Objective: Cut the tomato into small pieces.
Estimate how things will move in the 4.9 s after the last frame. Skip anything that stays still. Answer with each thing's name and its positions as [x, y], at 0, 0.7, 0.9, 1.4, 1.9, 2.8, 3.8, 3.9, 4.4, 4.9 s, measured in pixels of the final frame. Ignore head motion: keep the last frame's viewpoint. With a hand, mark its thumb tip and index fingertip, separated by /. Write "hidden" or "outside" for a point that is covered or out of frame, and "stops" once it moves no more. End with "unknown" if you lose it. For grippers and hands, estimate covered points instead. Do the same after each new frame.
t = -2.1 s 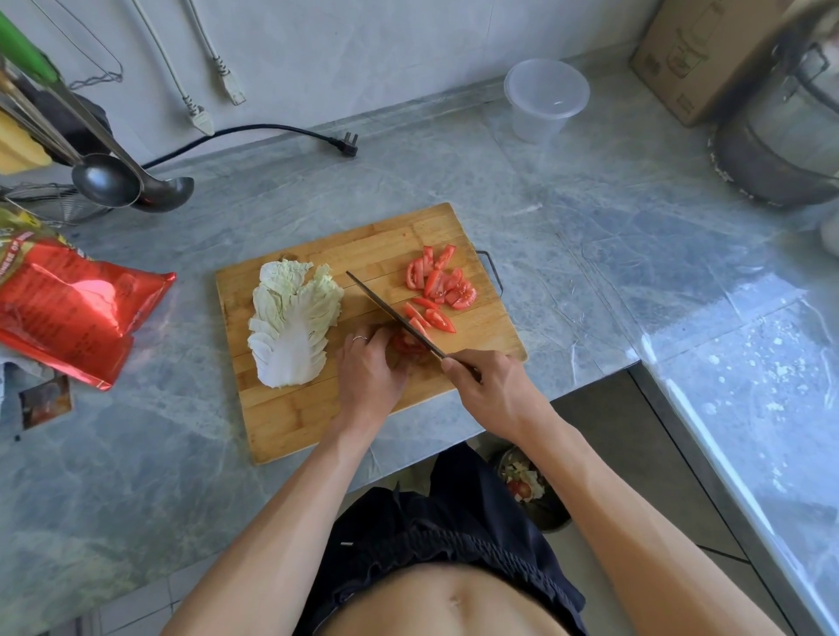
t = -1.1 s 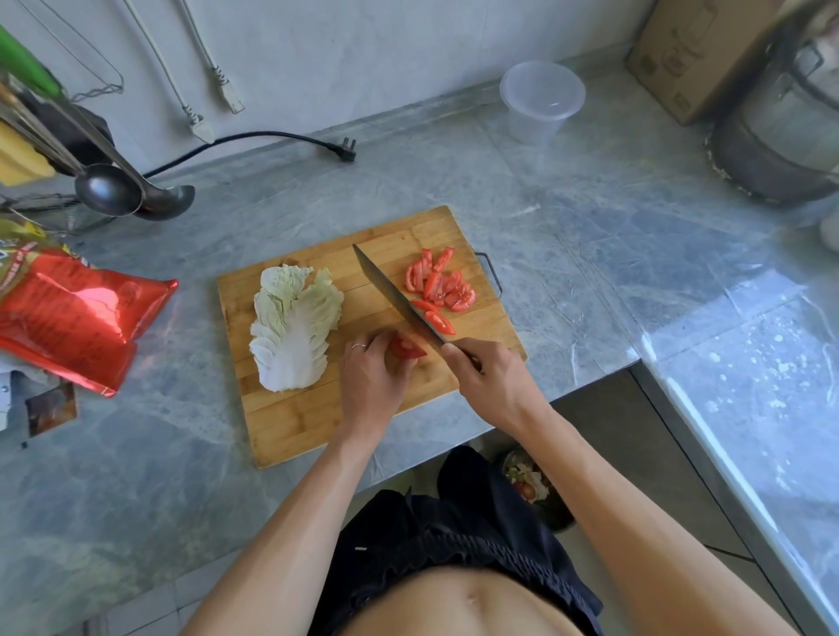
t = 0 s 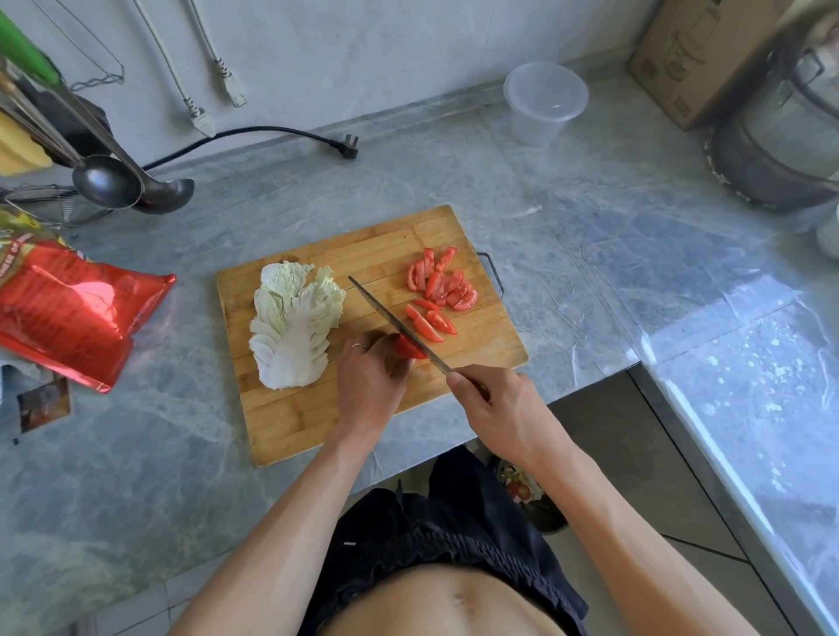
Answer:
steel cleaver with wooden handle: [401, 327] [396, 315] [399, 327] [389, 317] [397, 303] [470, 230] [433, 346] [420, 367] [436, 333] [438, 317]
left hand: [409, 361]/[403, 348] [405, 359]/[405, 346] [406, 357]/[402, 350] [406, 357]/[402, 354] [408, 360]/[400, 347] [385, 327]/[382, 301] [358, 325]/[349, 292] [346, 346]/[344, 316] [364, 310]/[360, 301] [366, 293]/[368, 287]
right hand: [452, 372]/[468, 407] [439, 356]/[454, 389] [444, 370]/[443, 393] [436, 361]/[433, 381] [445, 344]/[458, 376] [504, 258]/[504, 289] [486, 339]/[520, 367] [471, 350]/[505, 376] [481, 313]/[510, 340] [485, 316]/[505, 327]

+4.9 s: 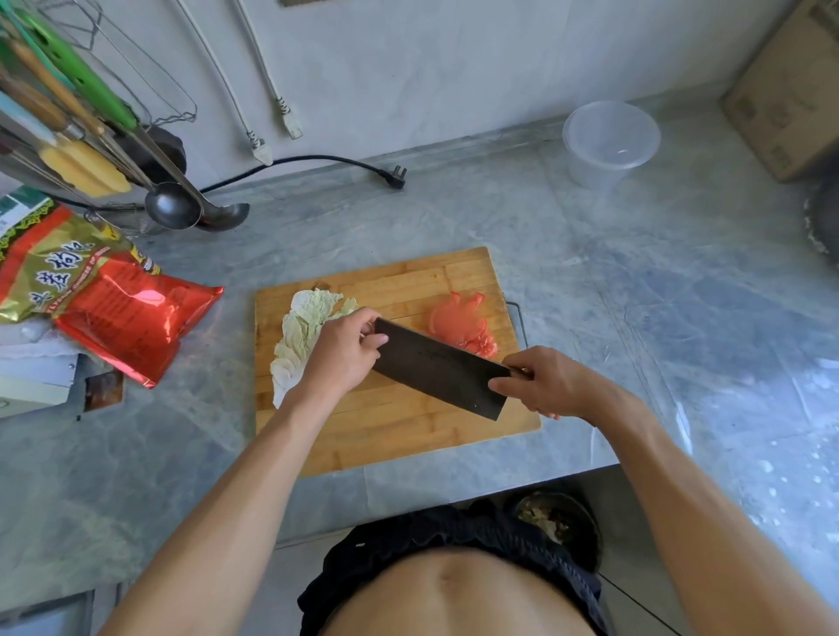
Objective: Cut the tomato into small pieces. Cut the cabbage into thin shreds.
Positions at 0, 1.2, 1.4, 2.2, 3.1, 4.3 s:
steel cleaver with wooden handle: [446, 371] [488, 274] [491, 299] [458, 298] [376, 338] [271, 382]
pale green napa cabbage leaf: [302, 341] [302, 341] [302, 341] [302, 341] [295, 384] [269, 362]
left hand: [380, 335]/[383, 330] [432, 232]/[444, 228] [445, 241]/[459, 243] [388, 268]/[387, 245] [283, 420]/[283, 419] [276, 394]/[285, 392]
right hand: [493, 380]/[515, 393] [514, 320]/[525, 320] [506, 344]/[515, 345] [473, 343]/[482, 368] [403, 374]/[416, 393] [289, 422]/[299, 458]

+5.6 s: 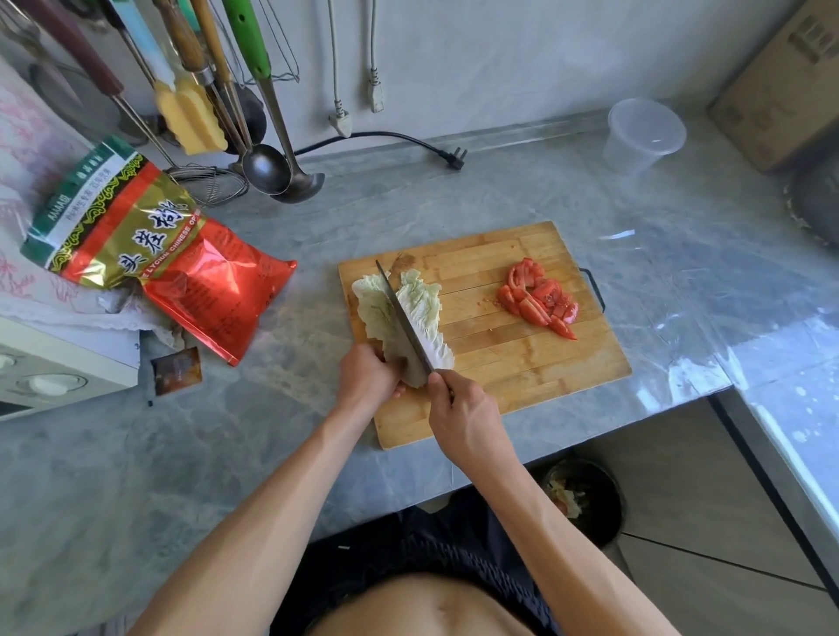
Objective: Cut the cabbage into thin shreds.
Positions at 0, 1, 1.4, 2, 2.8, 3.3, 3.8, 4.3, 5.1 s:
steel cleaver with wooden handle: [409, 332] [384, 285] [404, 273] [398, 292] [382, 250] [455, 268] [462, 297] [492, 290] [503, 305]
pale green napa cabbage leaf: [402, 323] [396, 312] [392, 318] [395, 319] [392, 319] [405, 327] [412, 317] [438, 268] [428, 329]
left hand: [399, 360]/[402, 373] [394, 358]/[395, 369] [396, 358]/[400, 364] [394, 360]/[400, 367] [398, 361]/[391, 373] [377, 336]/[366, 341] [395, 353]/[417, 350] [432, 250]/[449, 238] [439, 351]/[436, 321]
right hand: [436, 374]/[438, 406] [413, 332]/[414, 362] [427, 314]/[428, 347] [425, 320]/[426, 356] [408, 285]/[411, 320] [482, 306]/[481, 343] [491, 333]/[486, 367] [518, 330]/[508, 364] [526, 347]/[506, 367]

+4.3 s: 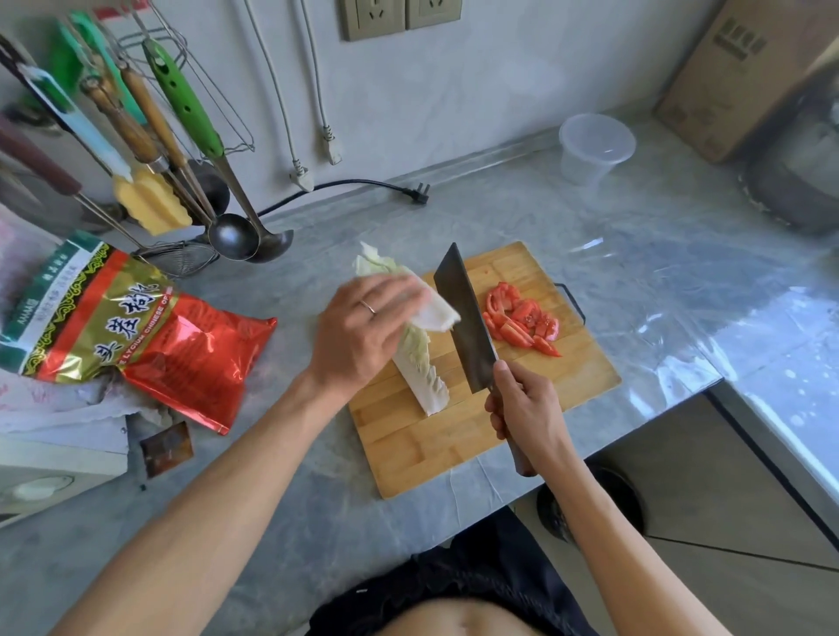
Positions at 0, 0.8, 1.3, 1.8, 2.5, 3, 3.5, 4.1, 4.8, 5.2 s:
steel cleaver with wooden handle: [468, 325] [481, 339] [468, 328] [461, 299] [467, 295] [464, 298] [465, 310] [456, 317] [437, 320] [444, 327]
pale green napa cabbage leaf: [410, 315] [414, 368] [395, 389] [410, 377] [398, 367] [408, 378] [395, 385] [399, 390] [365, 387] [363, 389]
left hand: [402, 298]/[416, 284] [428, 389]/[421, 358] [422, 398]/[405, 374] [417, 351]/[402, 339] [375, 337]/[372, 326] [426, 347]/[426, 341] [432, 346]/[409, 332] [428, 360]/[409, 345] [421, 359]/[399, 339] [424, 359]/[410, 347]
right hand: [500, 362]/[495, 397] [510, 377]/[493, 400] [500, 362]/[483, 381] [499, 324]/[499, 357] [503, 319]/[505, 349] [501, 325]/[504, 356] [501, 336]/[505, 366] [491, 341]/[490, 366] [478, 343]/[491, 370] [487, 347]/[492, 373]

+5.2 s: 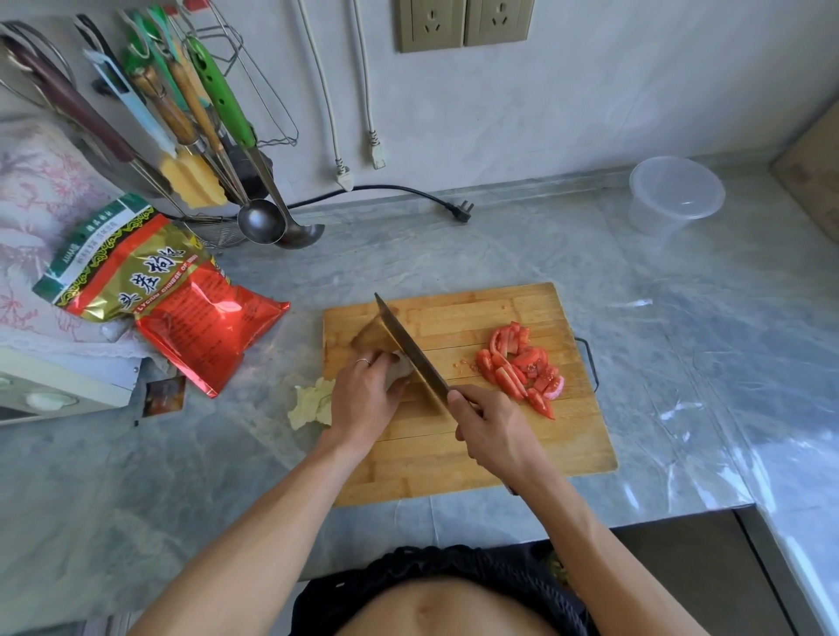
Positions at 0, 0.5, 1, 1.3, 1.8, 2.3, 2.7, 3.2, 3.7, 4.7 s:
steel cleaver with wooden handle: [416, 357] [397, 342] [394, 347] [392, 347] [398, 350] [392, 341] [391, 351] [385, 343] [386, 356] [383, 353]
left hand: [404, 381]/[395, 365] [397, 381]/[394, 366] [398, 380]/[400, 373] [397, 381]/[401, 373] [395, 389]/[400, 371] [394, 384]/[399, 374] [394, 384]/[401, 375] [394, 387]/[399, 376] [391, 384]/[399, 379] [382, 393]/[391, 377]
right hand: [452, 390]/[453, 418] [434, 389]/[445, 421] [430, 391]/[437, 422] [426, 393]/[431, 423] [435, 396]/[440, 424] [428, 393]/[436, 427] [428, 402]/[437, 435] [423, 391]/[425, 420] [422, 405]/[429, 437] [418, 405]/[420, 436]

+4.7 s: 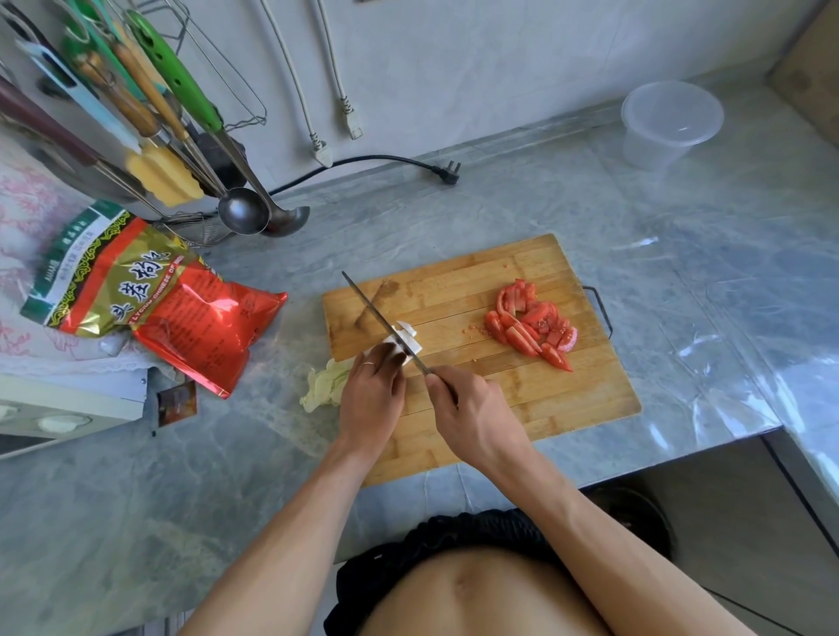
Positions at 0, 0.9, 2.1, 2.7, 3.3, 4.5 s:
steel cleaver with wooden handle: [389, 328] [379, 332] [380, 329] [376, 342] [383, 336] [376, 336]
left hand: [394, 370]/[401, 353] [397, 370]/[404, 358] [392, 378]/[403, 359] [389, 380]/[394, 365] [386, 379]/[392, 368] [381, 382]/[389, 370]
right hand: [433, 375]/[440, 405] [424, 378]/[428, 403] [421, 373]/[425, 402] [422, 389]/[436, 421] [423, 377]/[427, 409] [412, 378]/[413, 409]

